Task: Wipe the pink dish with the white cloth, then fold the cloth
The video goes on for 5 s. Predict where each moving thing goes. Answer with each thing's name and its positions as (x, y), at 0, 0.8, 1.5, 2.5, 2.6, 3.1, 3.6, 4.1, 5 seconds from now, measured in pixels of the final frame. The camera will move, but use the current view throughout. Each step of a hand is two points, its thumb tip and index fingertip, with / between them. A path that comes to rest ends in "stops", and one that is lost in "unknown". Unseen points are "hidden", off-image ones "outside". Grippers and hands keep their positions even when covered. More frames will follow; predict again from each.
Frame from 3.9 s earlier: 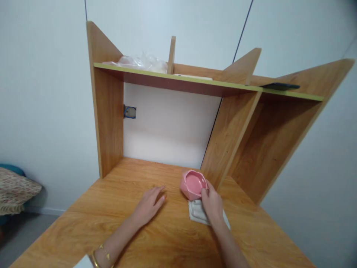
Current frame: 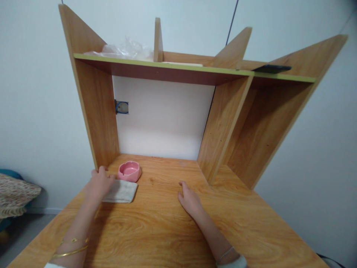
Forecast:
left hand: (113, 175)/(108, 172) (164, 202)/(163, 189) unknown
right hand: (181, 193)/(180, 185) (168, 201)/(171, 188) stops

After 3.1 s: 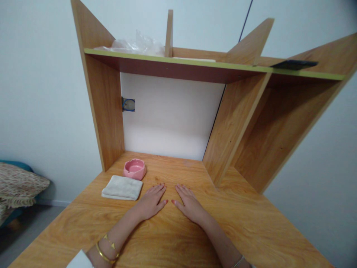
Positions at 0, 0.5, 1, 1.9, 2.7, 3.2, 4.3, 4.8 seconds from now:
white cloth: (122, 188) (122, 188) (122, 188) (122, 188) (122, 188) (122, 188) (166, 195) (186, 190)

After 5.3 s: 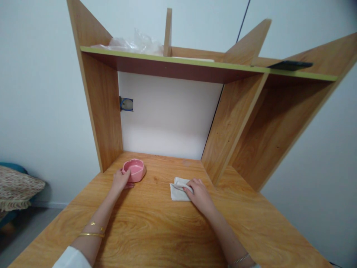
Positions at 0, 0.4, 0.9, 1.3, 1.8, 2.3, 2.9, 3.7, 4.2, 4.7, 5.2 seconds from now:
pink faceted dish: (145, 173) (155, 176) (165, 189) (170, 191) (172, 190) (173, 187) (174, 192) (172, 188) (174, 191) (173, 186) (175, 193)
white cloth: (181, 190) (185, 187) (175, 182) (181, 189) (182, 193) (181, 192) (185, 193) (180, 194) (184, 197) (179, 195) (184, 195)
right hand: (185, 188)/(185, 189) (190, 181)/(188, 180) (176, 190)/(173, 186) (180, 189)/(185, 174) (184, 189)/(186, 176) (183, 188)/(188, 175) (182, 188)/(190, 173) (183, 187)/(193, 171) (182, 188)/(187, 174) (183, 189)/(190, 173) (183, 190)/(189, 170)

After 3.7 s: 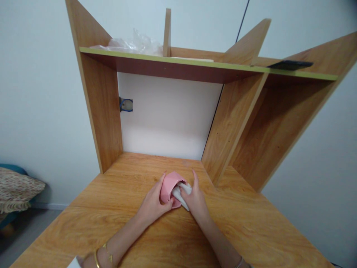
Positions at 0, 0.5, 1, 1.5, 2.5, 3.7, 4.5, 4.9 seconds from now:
left hand: (172, 201)/(166, 173) (173, 205)/(170, 175) (174, 202)/(164, 174) (170, 208)/(168, 175) (172, 208)/(172, 179) (172, 203)/(171, 178) (169, 205)/(168, 175) (172, 205)/(170, 177)

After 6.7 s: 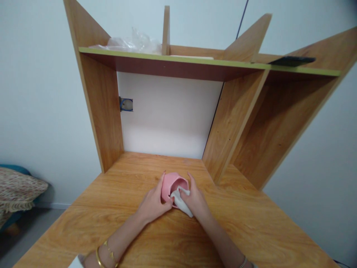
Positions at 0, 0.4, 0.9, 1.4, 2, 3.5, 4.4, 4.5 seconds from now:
pink faceted dish: (173, 188) (174, 194) (177, 183) (175, 190) (175, 192) (163, 178) (182, 181) (191, 178)
white cloth: (181, 201) (183, 199) (181, 198) (184, 198) (183, 202) (177, 216) stops
left hand: (172, 200)/(164, 173) (171, 207)/(169, 175) (173, 198)/(162, 171) (176, 202)/(169, 176) (174, 199)/(165, 174) (157, 177)/(155, 174) (165, 187)/(167, 178) (164, 188)/(167, 185)
right hand: (183, 190)/(188, 174) (186, 187)/(190, 170) (187, 185)/(190, 173) (186, 185)/(194, 169) (186, 187)/(189, 172) (182, 187)/(178, 188) (191, 182)/(189, 174) (204, 179)/(202, 173)

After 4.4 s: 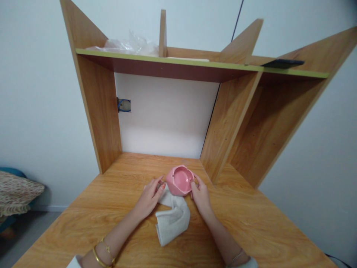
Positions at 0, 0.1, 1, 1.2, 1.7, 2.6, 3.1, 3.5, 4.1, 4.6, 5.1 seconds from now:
pink faceted dish: (180, 181) (189, 178) (201, 181) stops
white cloth: (175, 215) (175, 215) (175, 215) (175, 213) (174, 213) (170, 203) (161, 205) stops
left hand: (163, 187)/(165, 178) (162, 187)/(165, 185) (162, 190)/(165, 191) (162, 188)/(165, 185) (157, 187)/(159, 186) (145, 184)/(141, 186) (137, 183)/(140, 182) (137, 186)/(142, 183) (142, 186)/(142, 199) (136, 181)/(130, 194) (131, 216)/(136, 210)
right hand: (189, 181)/(187, 174) (201, 178)/(199, 173) (207, 176)/(211, 172) (194, 182)/(196, 174) (197, 181)/(198, 176) (184, 192)/(182, 193) (188, 185)/(184, 184) (182, 191)/(178, 191) (181, 187)/(182, 194) (178, 202)/(184, 203) (195, 232)/(193, 220)

